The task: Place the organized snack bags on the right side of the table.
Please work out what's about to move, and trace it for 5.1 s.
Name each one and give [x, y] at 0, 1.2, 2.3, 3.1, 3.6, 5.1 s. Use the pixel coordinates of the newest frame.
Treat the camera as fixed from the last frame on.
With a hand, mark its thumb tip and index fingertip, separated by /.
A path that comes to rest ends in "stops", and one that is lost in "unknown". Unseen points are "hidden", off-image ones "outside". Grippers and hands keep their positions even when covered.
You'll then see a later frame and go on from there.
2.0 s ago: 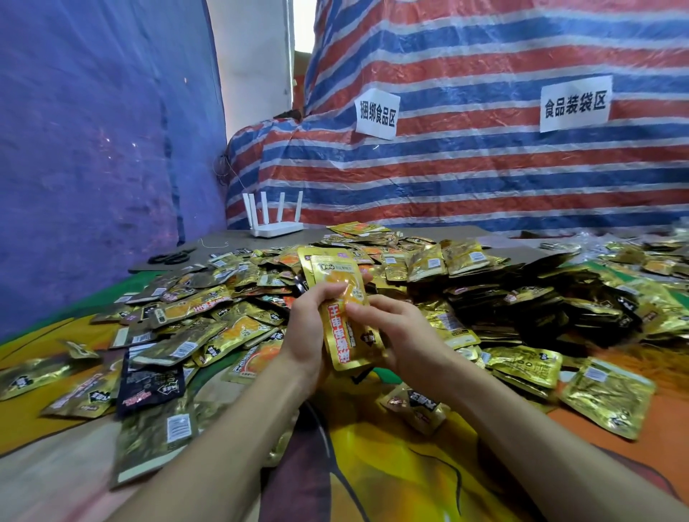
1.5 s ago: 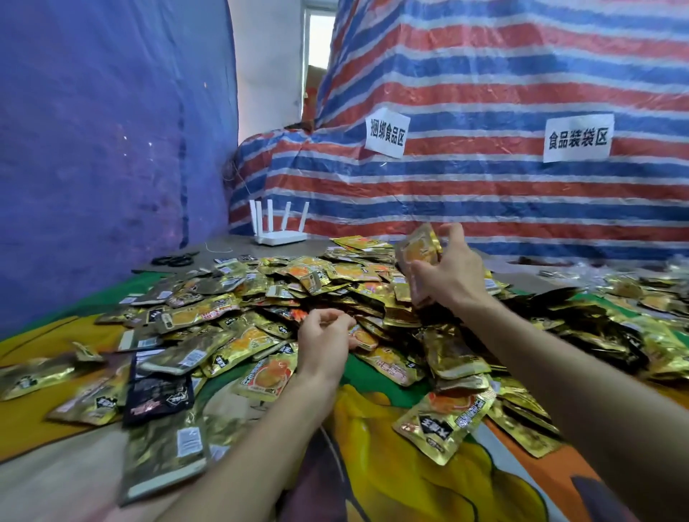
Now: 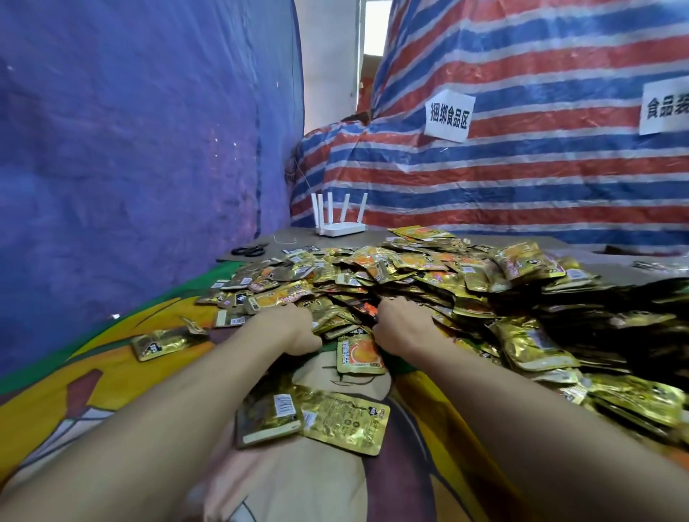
bundle of black and gold snack bags: [323, 320] [346, 225] [432, 305] [429, 309] [425, 312] [466, 339]
left hand: [324, 339]/[298, 330] [366, 241]/[365, 255] [429, 315]/[443, 300] [468, 313]/[416, 292] [473, 329]/[423, 278] [477, 347]/[490, 277]
right hand: [381, 322]/[387, 328] [434, 306]/[442, 299] [430, 340]/[423, 305] [412, 361]/[408, 304] [411, 378]/[414, 300] [485, 370]/[480, 346]

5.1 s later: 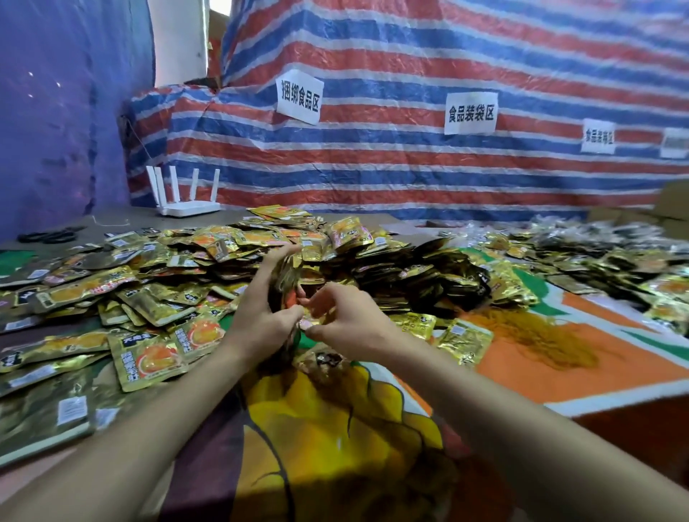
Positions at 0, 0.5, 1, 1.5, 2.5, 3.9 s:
bundle of black and gold snack bags: [285, 301] [283, 310] [279, 310] [281, 309] [280, 309] [258, 307]
left hand: [296, 308]/[301, 245] [298, 314]/[306, 255] [297, 313]/[305, 254] [295, 312]/[304, 256] [298, 312]/[307, 254] [274, 299]/[284, 289]
right hand: [304, 326]/[303, 307] [539, 343]/[545, 341] [512, 309]/[519, 308] [504, 326]/[505, 319] [497, 332]/[506, 319] [332, 262]/[333, 267]

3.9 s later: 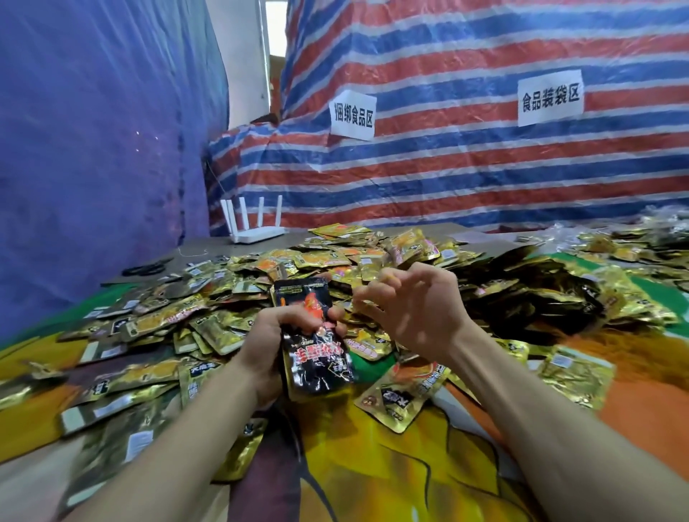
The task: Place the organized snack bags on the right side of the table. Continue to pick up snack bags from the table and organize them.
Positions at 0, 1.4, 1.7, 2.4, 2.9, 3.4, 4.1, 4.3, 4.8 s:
bundle of black and gold snack bags: [312, 339] [306, 317] [304, 316] [467, 213] hidden hidden hidden hidden hidden
left hand: [329, 330]/[340, 317] [298, 294]/[307, 292] [311, 295]/[317, 292] [305, 285]/[325, 291] [349, 321]/[350, 314] [258, 357]/[219, 345] [175, 405]/[133, 387] [172, 402]/[151, 379] [214, 385]/[177, 379]
right hand: [393, 284]/[394, 289] [287, 352]/[301, 299] [290, 356]/[311, 303] [449, 226]/[470, 215] [455, 232]/[478, 232] [279, 339]/[302, 319] [174, 378]/[252, 339] [179, 387]/[239, 343] [239, 388]/[292, 362]

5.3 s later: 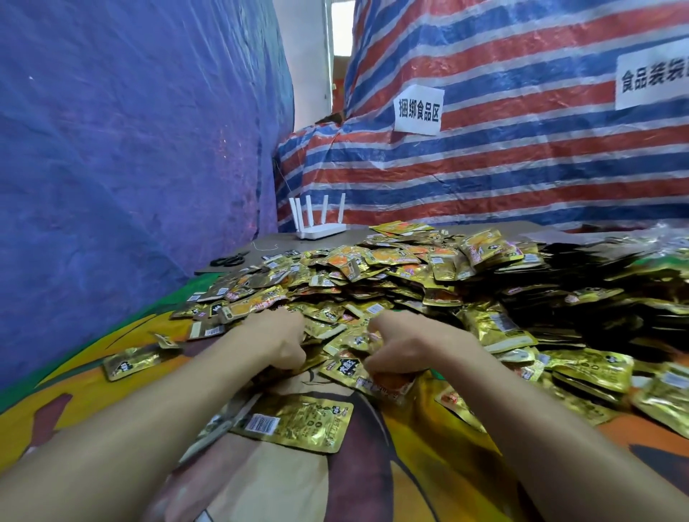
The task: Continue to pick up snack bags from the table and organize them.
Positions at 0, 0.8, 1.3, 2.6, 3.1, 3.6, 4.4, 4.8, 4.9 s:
bundle of gold snack bags: [282, 364] [290, 324] [292, 288] [385, 310] [389, 294] [393, 316] [384, 332] stops
dark olive snack bag: [221, 425] [182, 425] stops
left hand: [290, 349]/[287, 347] [286, 330]/[281, 333] [302, 293]/[293, 275] [372, 302]/[367, 297] [387, 296]/[363, 267] [415, 339]/[400, 309] [411, 348]/[411, 307] [412, 347]/[418, 308] [412, 347]/[418, 308]
right hand: [363, 359]/[375, 345] [355, 365]/[383, 355] [370, 353]/[379, 332] [397, 275]/[397, 276] [425, 261]/[390, 268] [409, 267]/[378, 301] [523, 317]/[519, 320] outside outside

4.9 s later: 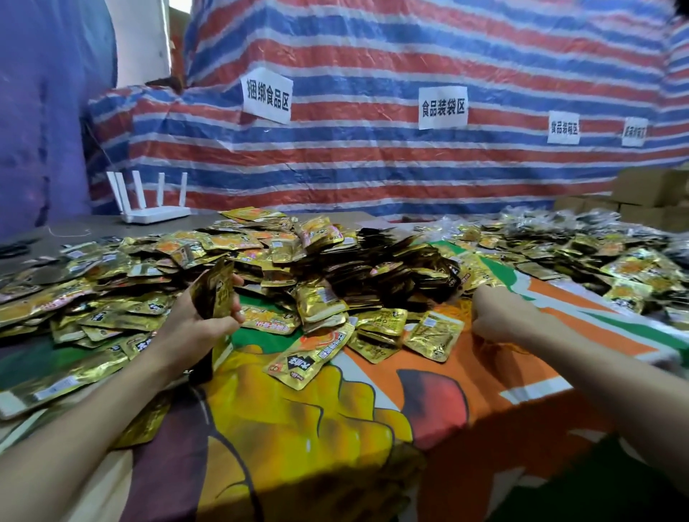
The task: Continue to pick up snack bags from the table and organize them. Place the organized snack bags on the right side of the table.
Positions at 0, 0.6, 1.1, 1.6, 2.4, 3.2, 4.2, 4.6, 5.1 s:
bundle of gold snack bags: [213, 314] [211, 315] [211, 315] [211, 314] [197, 305] [186, 302] [196, 289] [187, 285] [196, 290]
yellow rubber band: hidden hidden hidden [457, 300] [278, 295] hidden hidden hidden hidden
left hand: [240, 325]/[248, 289] [237, 325]/[246, 291] [236, 326]/[245, 293] [235, 326]/[246, 291] [225, 319]/[238, 284] [208, 305]/[226, 274] [197, 259]/[215, 272] [203, 267]/[222, 273] [196, 269]/[225, 265]
right hand: [487, 321]/[488, 321] [492, 304]/[493, 304] [482, 311]/[497, 305] [476, 296]/[490, 297] [288, 279]/[288, 292] [283, 256]/[264, 248] [183, 316]/[209, 271] [182, 317]/[212, 275] [252, 262]/[225, 265]

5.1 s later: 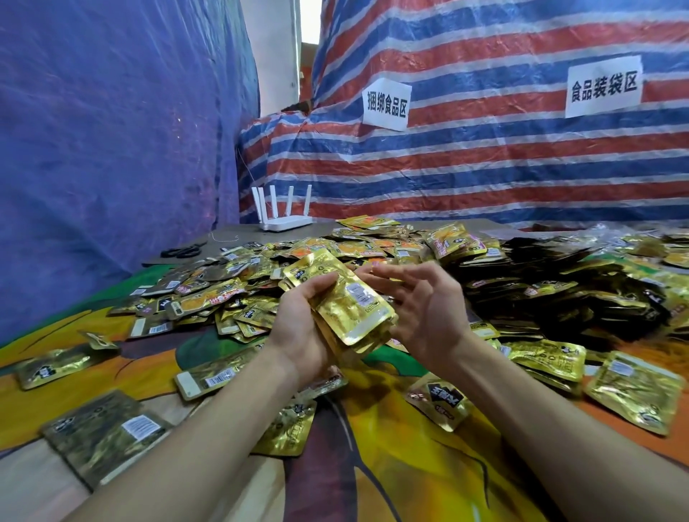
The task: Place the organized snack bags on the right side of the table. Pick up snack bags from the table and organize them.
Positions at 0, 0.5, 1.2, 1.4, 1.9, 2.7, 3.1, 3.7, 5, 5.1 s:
bundle of gold snack bags: [342, 301] [336, 306] [488, 194] [494, 235] stops
stack of orange-printed gold snack bags: hidden hidden hidden hidden hidden [333, 359] [345, 321] [384, 330] [345, 293] [344, 293]
left hand: [337, 278]/[366, 275] [339, 282]/[363, 271] [362, 285]/[377, 288] [342, 281]/[368, 290] [346, 276]/[346, 274] [258, 400]/[265, 355] [249, 398]/[276, 350] [266, 355]/[282, 332] [343, 302]/[331, 277] [346, 314]/[332, 276]
right hand: [395, 274]/[366, 275] [344, 306]/[349, 297] [485, 194]/[501, 183] [487, 236]/[511, 236] [406, 256]/[419, 234] [294, 359]/[340, 329] [327, 322]/[331, 294] [369, 316]/[375, 307] [364, 280]/[351, 266] [363, 271]/[344, 266]

